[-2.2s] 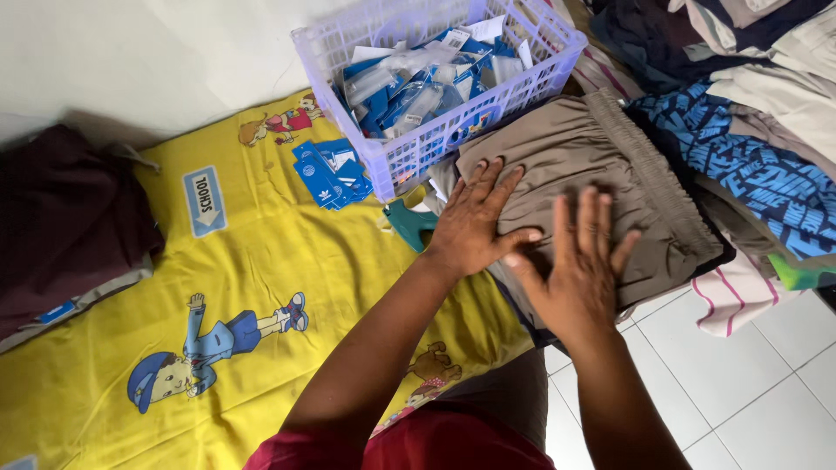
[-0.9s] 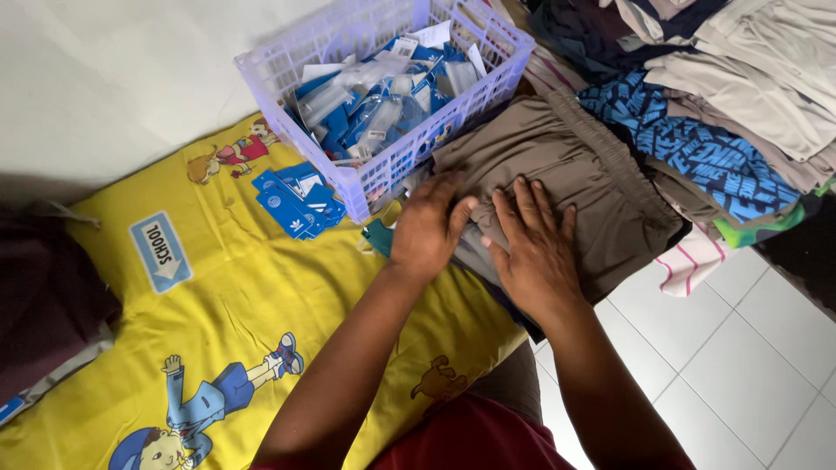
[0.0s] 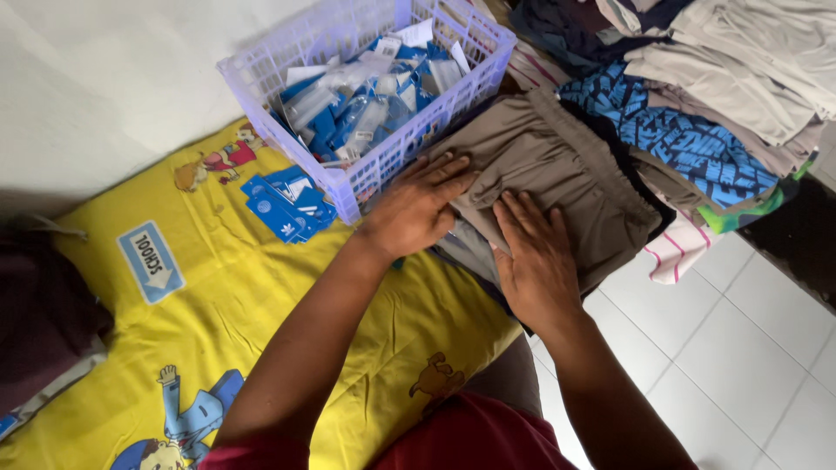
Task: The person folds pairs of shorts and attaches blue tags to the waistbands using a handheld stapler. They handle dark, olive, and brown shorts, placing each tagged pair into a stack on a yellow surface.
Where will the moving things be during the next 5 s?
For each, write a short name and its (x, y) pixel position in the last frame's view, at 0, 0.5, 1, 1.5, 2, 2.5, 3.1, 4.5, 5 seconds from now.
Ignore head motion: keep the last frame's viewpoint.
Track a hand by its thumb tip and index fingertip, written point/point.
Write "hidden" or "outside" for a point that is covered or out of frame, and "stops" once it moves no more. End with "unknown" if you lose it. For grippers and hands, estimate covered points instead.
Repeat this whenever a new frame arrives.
brown shorts: (542, 193) (539, 198) (507, 211) (328, 316) (234, 400) (252, 377) (254, 376) (258, 369) (261, 369)
left hand: (450, 202)/(481, 170) (445, 213)/(481, 175) (423, 241)/(442, 213) (267, 343)/(291, 331) outside/(230, 461) outside/(257, 439) (263, 414)/(251, 375) (268, 374)/(266, 364) (269, 368)/(250, 364)
right hand: (496, 245)/(497, 203) (482, 267)/(484, 212) (484, 285)/(467, 231) (340, 399)/(312, 354) (326, 406)/(271, 414) (373, 350)/(317, 360) (295, 376)/(284, 340) (282, 336)/(283, 336) (283, 334)/(283, 335)

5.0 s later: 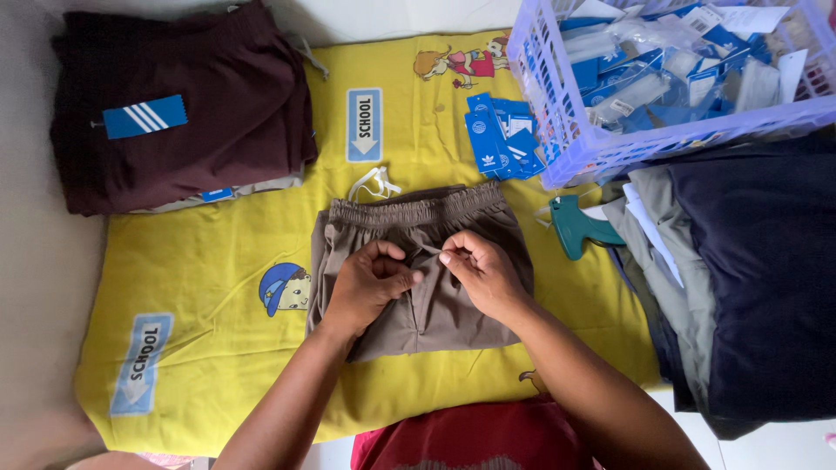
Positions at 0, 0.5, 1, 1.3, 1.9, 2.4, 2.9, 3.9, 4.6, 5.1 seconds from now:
blue paper tag: (483, 141) (483, 141) (483, 141) (483, 141) (481, 137) (439, 263) (443, 279) (447, 280) (434, 276) (429, 274)
green tagging gun: (580, 226) (580, 226) (580, 226) (580, 226) (580, 226) (580, 226) (580, 226) (540, 244) (445, 304) (441, 299)
left hand: (419, 275)/(402, 261) (419, 275)/(406, 248) (413, 270)/(408, 253) (417, 271)/(407, 251) (413, 269)/(405, 247) (412, 268)/(402, 242) (414, 277)/(401, 242) (411, 277)/(397, 232) stops
right hand: (446, 255)/(444, 255) (447, 257)/(446, 249) (522, 161)/(518, 163) (546, 133)/(549, 133) (483, 161)/(504, 132) (453, 271)/(457, 280) (452, 283)/(470, 290) (543, 258)/(547, 216) (461, 288)/(445, 281) (460, 287)/(442, 279)

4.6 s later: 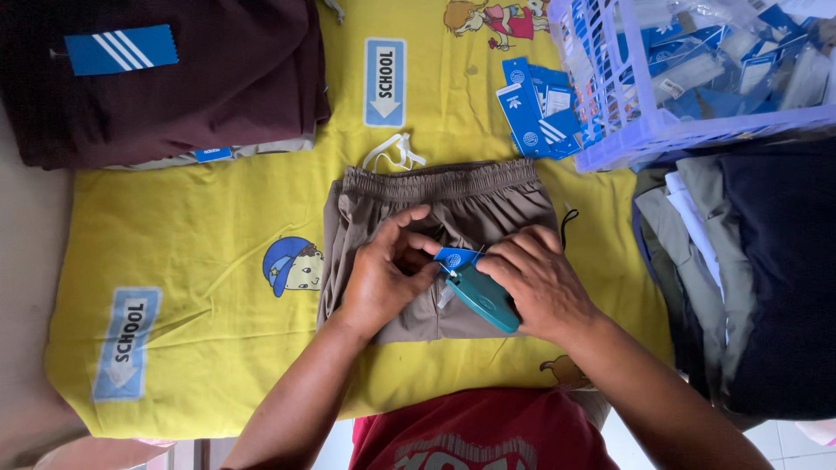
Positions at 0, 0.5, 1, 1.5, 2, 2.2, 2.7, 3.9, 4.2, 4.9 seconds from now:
green tagging gun: (483, 295) (477, 288) (472, 287) (468, 286) (473, 286) (472, 287) (477, 289) (479, 292) (491, 292) (529, 290)
left hand: (437, 269)/(427, 211) (435, 268)/(425, 207) (433, 269)/(427, 199) (424, 280)/(419, 196) (424, 305)/(413, 201) (428, 300)/(425, 204) (434, 312)/(430, 214) (435, 299)/(418, 208) (436, 288)/(405, 204) (427, 279)/(401, 208)
right hand: (498, 278)/(481, 269) (495, 276)/(476, 266) (489, 274)/(467, 261) (482, 273)/(463, 258) (484, 269)/(469, 255) (482, 271)/(467, 258) (485, 273)/(471, 260) (480, 269)/(474, 264) (490, 278)/(484, 267) (523, 284)/(518, 262)

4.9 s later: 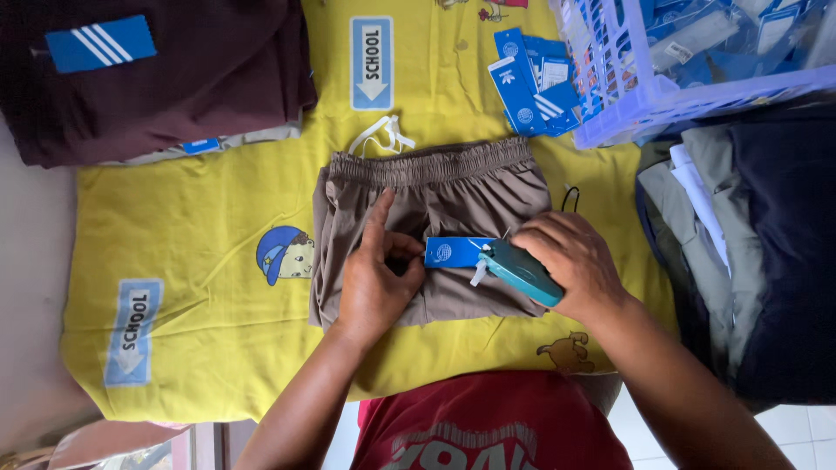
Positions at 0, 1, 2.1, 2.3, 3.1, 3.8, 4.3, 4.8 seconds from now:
brown shorts: (431, 235) (433, 235) (212, 237) (191, 252) (215, 219) stops
dark navy shorts: (790, 255) (790, 255) (790, 255) (790, 255) (790, 255) (790, 255) (790, 255) (832, 245)
blue paper tag: (461, 252) (453, 249) (208, 253) (208, 256) (218, 255) stops
green tagging gun: (522, 273) (605, 218) stops
left hand: (418, 264)/(389, 192) (354, 212)/(320, 192) (75, 207)/(49, 191) (150, 210)/(106, 174) (188, 219)/(119, 175) (218, 270)/(136, 204) (276, 234)/(207, 187) (686, 158)/(741, 145)
right hand: (516, 267)/(511, 244) (503, 180)/(527, 132) (259, 190)/(254, 111) (217, 235)/(205, 171) (228, 255)/(223, 176) (343, 286)/(331, 209) (611, 186)/(649, 138) (777, 204)/(815, 187)

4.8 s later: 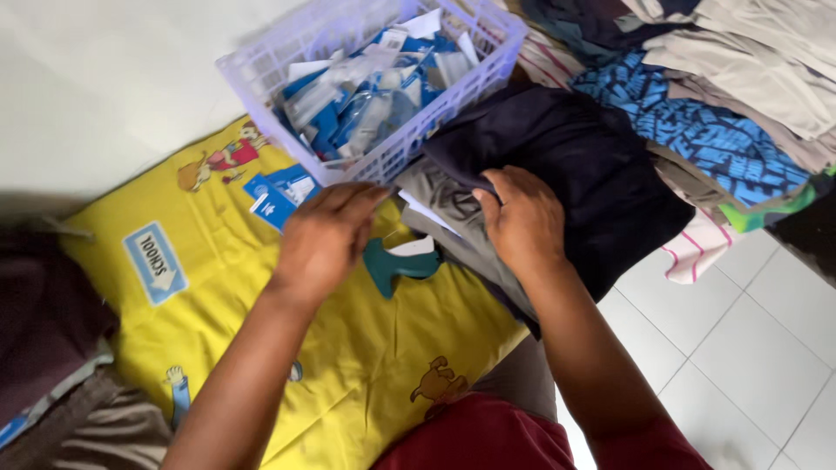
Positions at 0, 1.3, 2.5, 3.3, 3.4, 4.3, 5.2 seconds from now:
dark navy shorts: (562, 183) (485, 228) (318, 342) (331, 355) (328, 358) (236, 318) (257, 310)
left hand: (370, 214)/(388, 191) (332, 246)/(347, 237) (187, 452)/(194, 430) (236, 332)/(222, 325) (227, 329)/(224, 316) (93, 365)/(77, 369) (210, 319)/(214, 319)
right hand: (477, 194)/(486, 172) (429, 297)/(404, 254) (304, 442)/(254, 425) (297, 315)/(302, 251) (292, 325)/(310, 288) (164, 280)/(97, 228) (257, 300)/(248, 290)

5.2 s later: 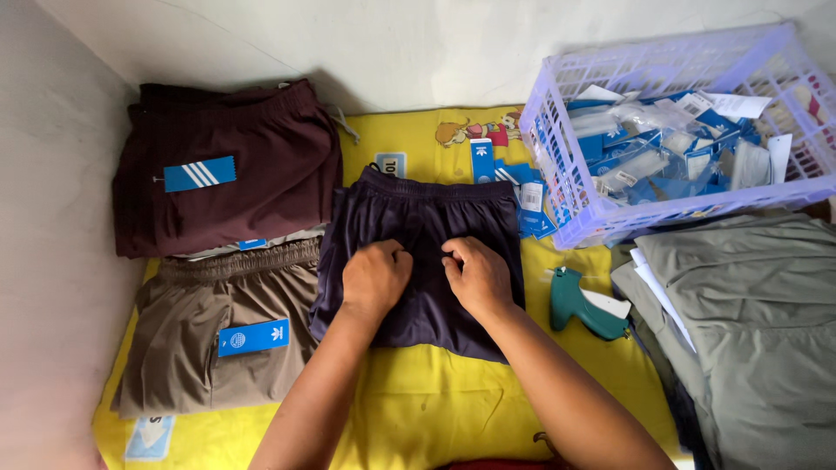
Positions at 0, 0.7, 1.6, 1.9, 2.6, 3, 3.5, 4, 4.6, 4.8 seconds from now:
blue paper tag with white backing: (483, 161) (481, 160) (489, 140) (446, 218) (442, 254) (445, 251) (453, 250) (454, 237) stops
left hand: (403, 252)/(402, 253) (407, 249)/(396, 243) (412, 258)/(398, 244) (406, 254)/(404, 250) (410, 247)/(413, 252) (424, 272)/(413, 250) (409, 252)/(412, 253) (412, 249)/(417, 255) (417, 261)/(417, 258) (416, 259)/(418, 256)
right hand: (446, 261)/(444, 249) (483, 170)/(495, 161) (491, 138)/(499, 142) (452, 219)/(454, 216) (440, 245)/(440, 248) (439, 237)/(438, 241) (459, 241)/(457, 244) stops

